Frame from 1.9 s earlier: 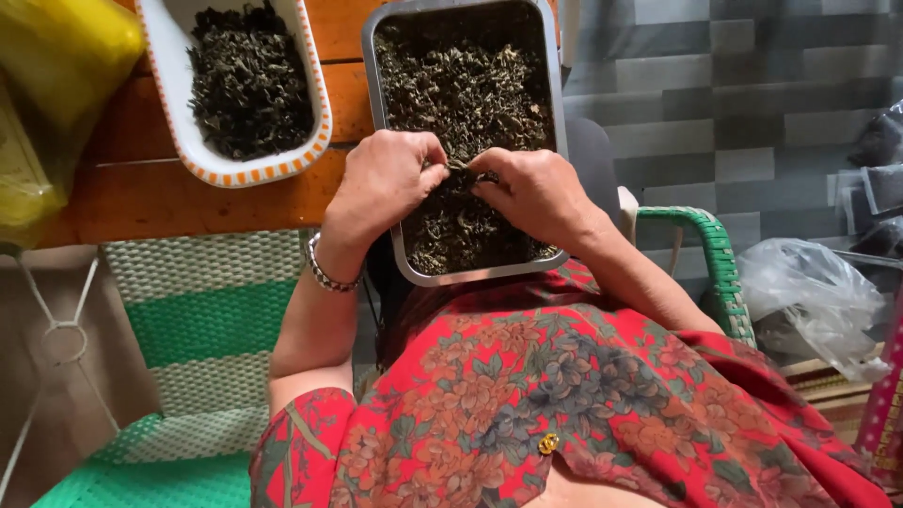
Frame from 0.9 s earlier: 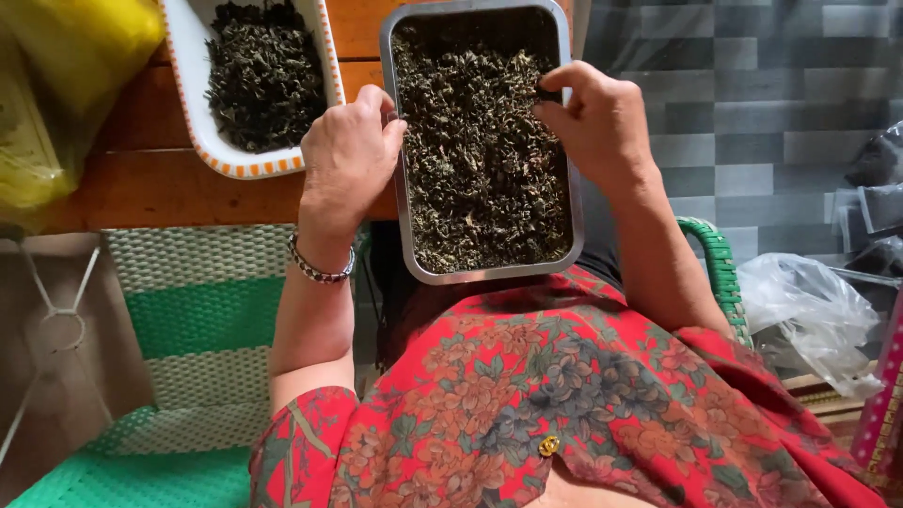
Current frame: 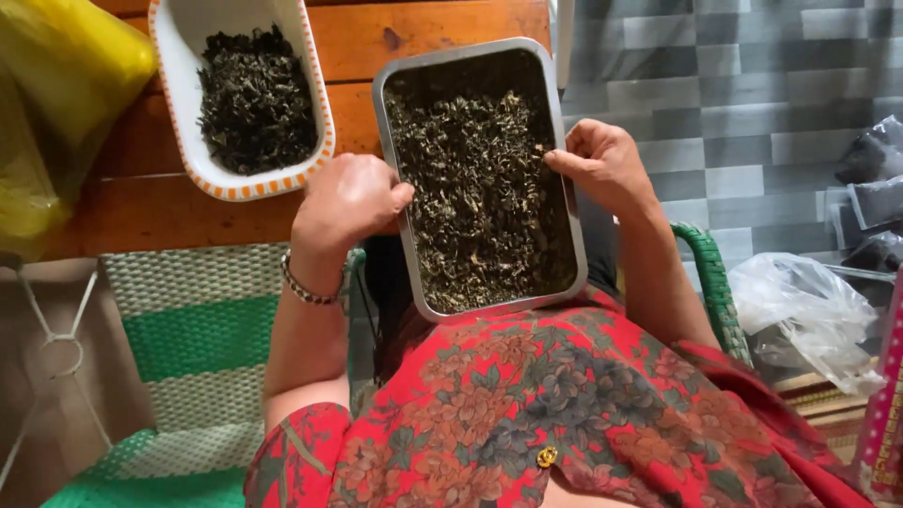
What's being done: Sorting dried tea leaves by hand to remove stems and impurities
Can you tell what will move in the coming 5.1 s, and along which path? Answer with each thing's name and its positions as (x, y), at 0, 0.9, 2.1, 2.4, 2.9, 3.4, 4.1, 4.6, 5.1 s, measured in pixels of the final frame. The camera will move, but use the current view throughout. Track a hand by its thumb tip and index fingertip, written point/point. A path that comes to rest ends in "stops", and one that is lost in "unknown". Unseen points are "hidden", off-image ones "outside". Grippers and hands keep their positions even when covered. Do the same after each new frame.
left hand: (404, 178)/(389, 198) (405, 154)/(382, 156) (497, 185)/(497, 154) (500, 178)/(501, 161) (492, 176)/(490, 173) (450, 136)/(461, 141) (481, 183)/(479, 186) (418, 126)/(437, 150) (136, 85)/(198, 89)
right hand: (550, 153)/(565, 153) (473, 101)/(464, 95) (503, 149)/(501, 169) (505, 155)/(495, 170) (503, 158)/(489, 185) (537, 123)/(516, 135) (484, 189)/(459, 198) (501, 203)/(497, 146) (526, 181)/(537, 145)

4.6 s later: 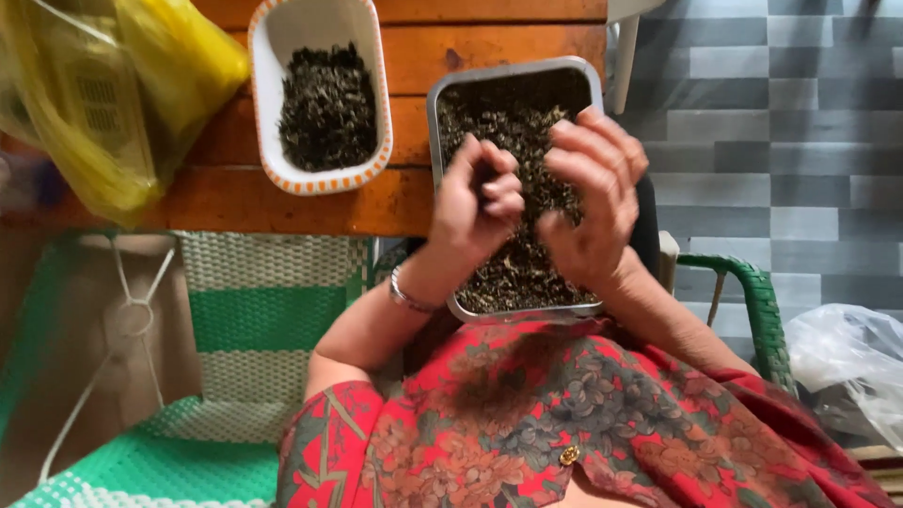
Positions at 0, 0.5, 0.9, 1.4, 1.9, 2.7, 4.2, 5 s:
white tub with orange-striped rim: (320, 90) (320, 90) (320, 90) (322, 92) (348, 134) stops
left hand: (474, 136)/(489, 160) (237, 82)/(285, 89) (281, 80)/(255, 43) (261, 140)/(267, 134) (298, 202)/(300, 186) (505, 195)/(506, 150) (517, 189)/(514, 170) (525, 198)/(519, 179)
right hand: (549, 213)/(550, 158) (573, 198)/(588, 163) (560, 203)/(585, 156) (580, 193)/(614, 147) (585, 190)/(616, 144) (591, 160)/(607, 123) (583, 172)/(581, 161) (538, 187)/(545, 167)

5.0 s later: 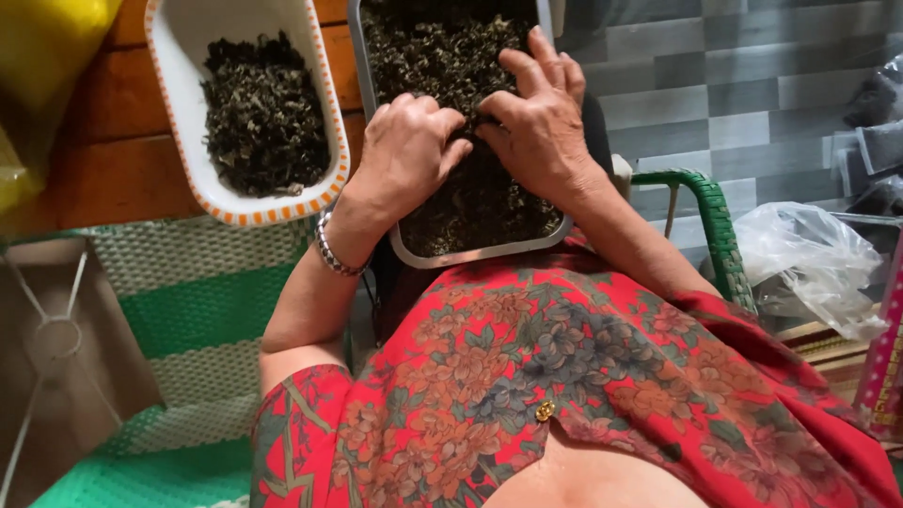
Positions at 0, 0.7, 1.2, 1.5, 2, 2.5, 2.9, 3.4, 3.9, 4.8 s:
left hand: (468, 145)/(458, 124) (459, 123)/(454, 90) (462, 111)/(448, 116) (482, 126)/(475, 116) (517, 136)/(522, 119) (493, 107)/(490, 112) (473, 117)/(469, 117) (420, 92)/(419, 94) (413, 81)/(427, 55) (480, 112)/(477, 87)
right hand: (480, 130)/(485, 106) (529, 102)/(530, 91) (541, 90)/(533, 86) (543, 89)/(534, 93) (517, 120)/(511, 141) (547, 123)/(534, 129) outside/(856, 478) (540, 145)/(552, 146) (489, 151)/(493, 131) (482, 135)/(494, 120)

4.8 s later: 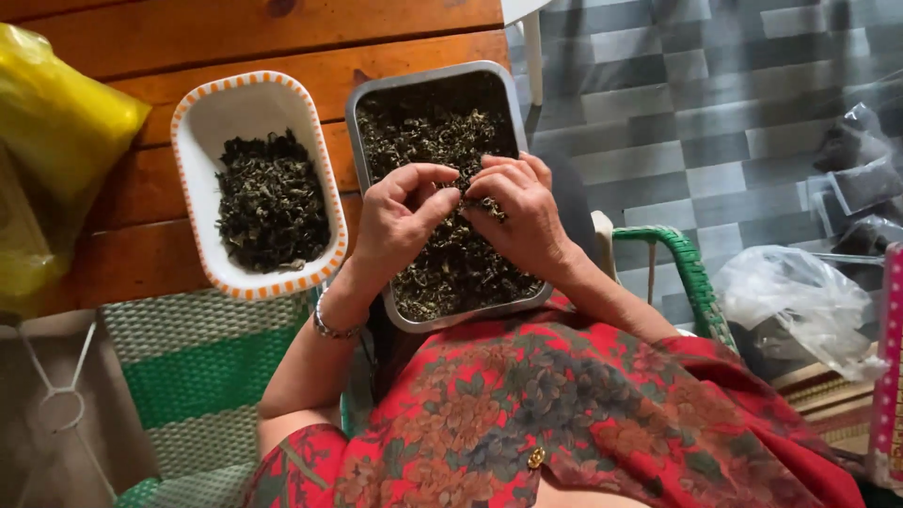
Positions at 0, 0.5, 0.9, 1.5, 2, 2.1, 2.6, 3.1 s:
metal tray of dried tea leaves: (447, 195) (447, 195) (447, 195) (447, 195) (445, 194) (445, 193) (429, 172) (427, 180)
left hand: (456, 193)/(453, 173) (470, 202)/(470, 199) (473, 216)/(465, 202) (445, 178)/(451, 175) (403, 172)/(399, 163) (405, 174)/(401, 164) (387, 165)/(380, 133) (276, 164)/(294, 129)
right hand: (461, 210)/(470, 198) (462, 203)/(471, 194) (454, 209)/(469, 195) (465, 192)/(468, 174) (501, 168)/(487, 147) (509, 163)/(488, 141) (493, 139)/(468, 117) (492, 140)/(465, 125)

